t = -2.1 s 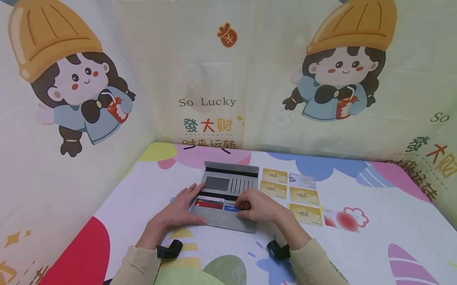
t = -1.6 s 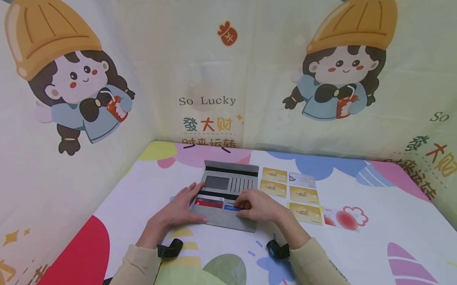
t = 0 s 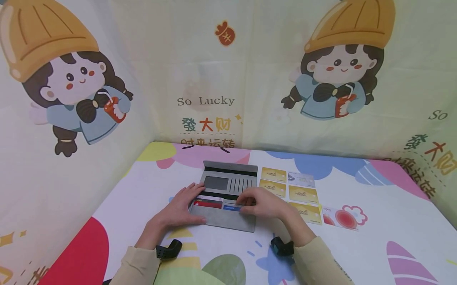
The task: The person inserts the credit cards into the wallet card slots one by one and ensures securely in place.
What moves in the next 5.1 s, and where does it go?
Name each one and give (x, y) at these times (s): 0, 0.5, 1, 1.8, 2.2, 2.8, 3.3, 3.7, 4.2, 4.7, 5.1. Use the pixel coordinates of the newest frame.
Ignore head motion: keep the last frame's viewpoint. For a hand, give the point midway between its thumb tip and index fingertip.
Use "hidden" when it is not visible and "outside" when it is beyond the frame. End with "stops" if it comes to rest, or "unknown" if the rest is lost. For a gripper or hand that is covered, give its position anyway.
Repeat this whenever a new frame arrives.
gold credit card: (306, 213) (306, 213) (306, 213) (306, 213) (306, 213) (306, 213) (305, 212) (305, 212) (301, 209) (299, 209) (296, 207)
right hand: (238, 210) (248, 200) (267, 197) (290, 203) (296, 205) (298, 210) (300, 216) (299, 216) (292, 210) (291, 206) (287, 204)

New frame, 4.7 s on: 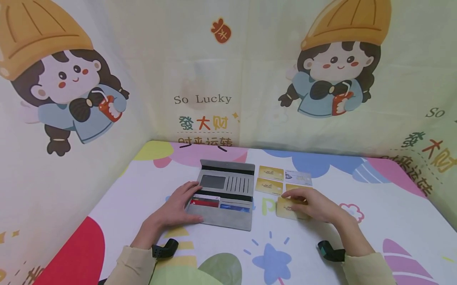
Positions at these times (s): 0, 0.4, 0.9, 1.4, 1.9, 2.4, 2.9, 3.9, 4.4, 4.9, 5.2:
gold credit card: (293, 208) (289, 207) (278, 201) (270, 198) (257, 194) (247, 193) (238, 195) (235, 198) stops
right hand: (288, 205) (284, 203) (273, 196) (266, 193) (253, 189) (243, 188) (233, 189) (231, 195) stops

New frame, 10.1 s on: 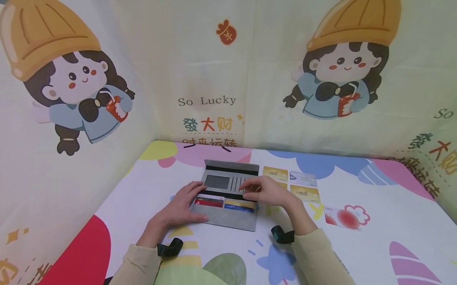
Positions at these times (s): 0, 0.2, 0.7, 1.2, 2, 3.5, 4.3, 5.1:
right hand: (241, 195) (243, 195) (257, 199) (281, 201) (314, 201) (340, 214) (339, 215) (335, 209)

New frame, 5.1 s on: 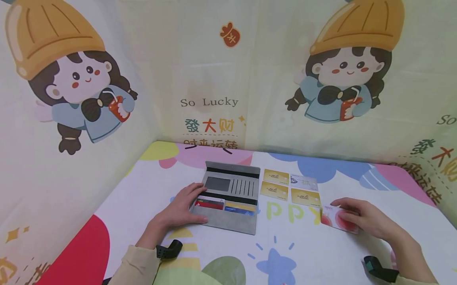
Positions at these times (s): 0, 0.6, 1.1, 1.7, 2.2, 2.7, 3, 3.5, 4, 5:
white and red credit card: (339, 219) (319, 206) (288, 197) (268, 193) (250, 192) (242, 195) stops
right hand: (337, 213) (316, 201) (288, 192) (267, 187) (248, 186) (240, 190) (240, 190) stops

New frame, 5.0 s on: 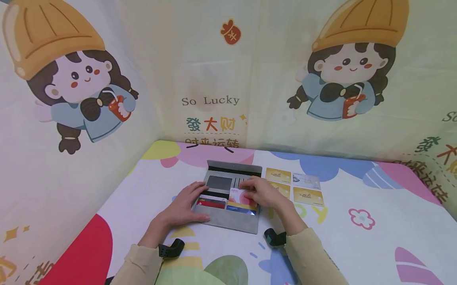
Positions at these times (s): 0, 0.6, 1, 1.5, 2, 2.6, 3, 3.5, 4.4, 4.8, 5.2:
right hand: (241, 193) (240, 193) (241, 194) (240, 195) (241, 195) (240, 197) (240, 198) (238, 199) (236, 201) stops

